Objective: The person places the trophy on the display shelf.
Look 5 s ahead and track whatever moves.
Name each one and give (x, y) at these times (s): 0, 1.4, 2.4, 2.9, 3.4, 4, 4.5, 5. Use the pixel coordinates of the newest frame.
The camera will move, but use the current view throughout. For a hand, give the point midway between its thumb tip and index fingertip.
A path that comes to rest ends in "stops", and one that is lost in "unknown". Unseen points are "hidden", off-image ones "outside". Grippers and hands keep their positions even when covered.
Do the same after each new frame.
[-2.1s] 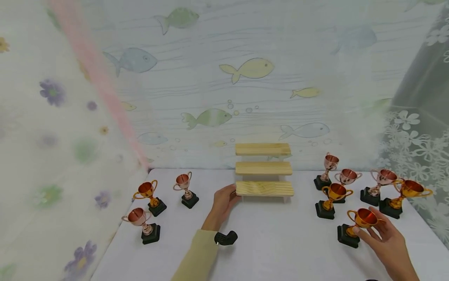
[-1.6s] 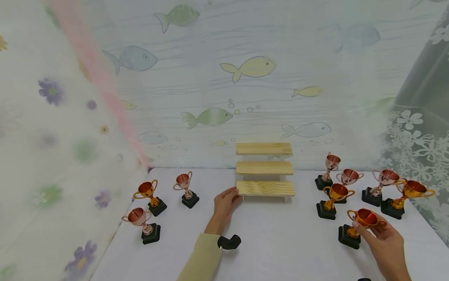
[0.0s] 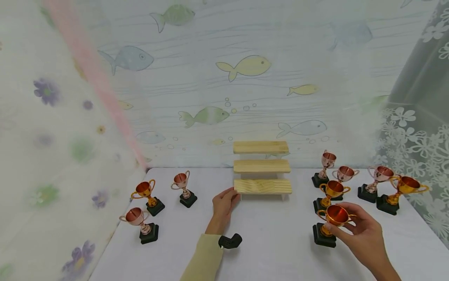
gold trophy with black base: (330, 225) (272, 171) (252, 138) (247, 136) (244, 134) stops
right hand: (329, 212) (271, 162) (250, 128) (243, 125) (240, 123) (238, 122) (239, 121) (240, 126)

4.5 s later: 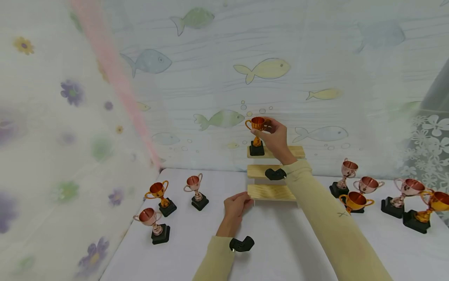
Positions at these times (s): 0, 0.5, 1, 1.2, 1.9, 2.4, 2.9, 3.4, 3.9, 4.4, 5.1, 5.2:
gold trophy with black base: (354, 202) (354, 202) (354, 202) (354, 202) (354, 202) (354, 202) (354, 202) (350, 213) (349, 213) (339, 213) (311, 182) (307, 177)
right hand: (254, 125) (255, 130) (275, 138) (292, 142) (372, 176) (378, 196) (365, 199) (356, 200) (350, 200) (338, 200) (312, 171) (309, 165)

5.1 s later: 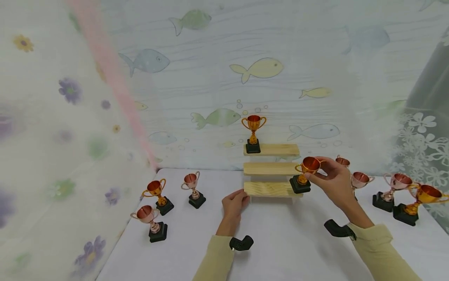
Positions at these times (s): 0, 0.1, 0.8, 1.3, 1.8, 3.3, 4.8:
gold trophy with black base: (305, 174) (301, 170) (281, 137) (275, 134) stops
right hand: (306, 167) (303, 161) (281, 128) (274, 124) (273, 125) (299, 135) (355, 174)

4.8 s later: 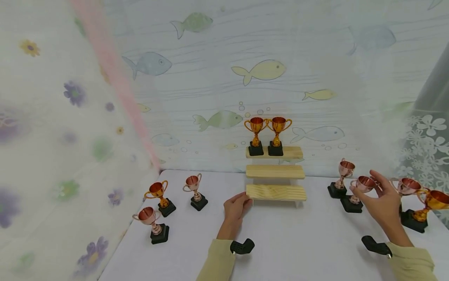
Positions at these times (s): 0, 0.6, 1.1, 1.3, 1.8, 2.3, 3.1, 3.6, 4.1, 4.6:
rose-pink trophy with black base: (358, 194) (358, 193) (358, 194) (357, 196) (352, 194) (340, 190) (308, 171) (306, 162) (306, 146) (301, 140)
right hand: (361, 177) (361, 180) (358, 186) (357, 187) (353, 186) (341, 181) (308, 163) (305, 154) (305, 137) (301, 130)

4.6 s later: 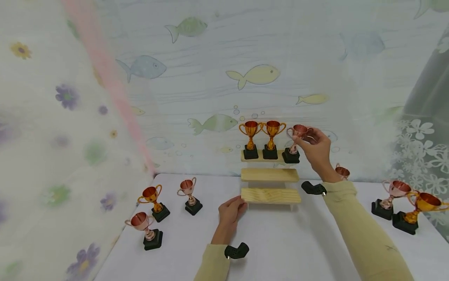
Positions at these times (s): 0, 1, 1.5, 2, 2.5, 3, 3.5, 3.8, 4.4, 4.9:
rose-pink trophy with black base: (342, 173) (342, 173) (342, 173) (342, 173) (342, 173) (342, 173) (342, 173) (342, 173) (335, 181) (339, 186)
right hand: (295, 134) (291, 131) (290, 133) (310, 137) (350, 157) (350, 171) (343, 174) stops

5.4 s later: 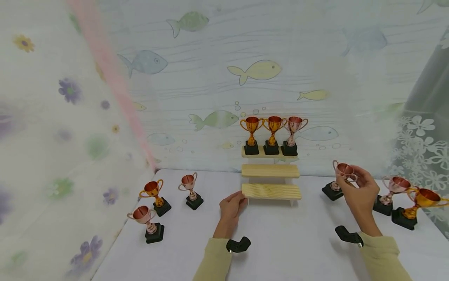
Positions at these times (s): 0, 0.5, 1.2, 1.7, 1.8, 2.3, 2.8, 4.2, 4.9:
rose-pink trophy with black base: (338, 181) (329, 185) (303, 186) (278, 171) (275, 167) (265, 160) (258, 159) (253, 157) (253, 157)
right hand: (341, 170) (331, 174) (306, 175) (281, 162) (277, 158) (264, 150) (257, 147) (258, 147) (321, 170)

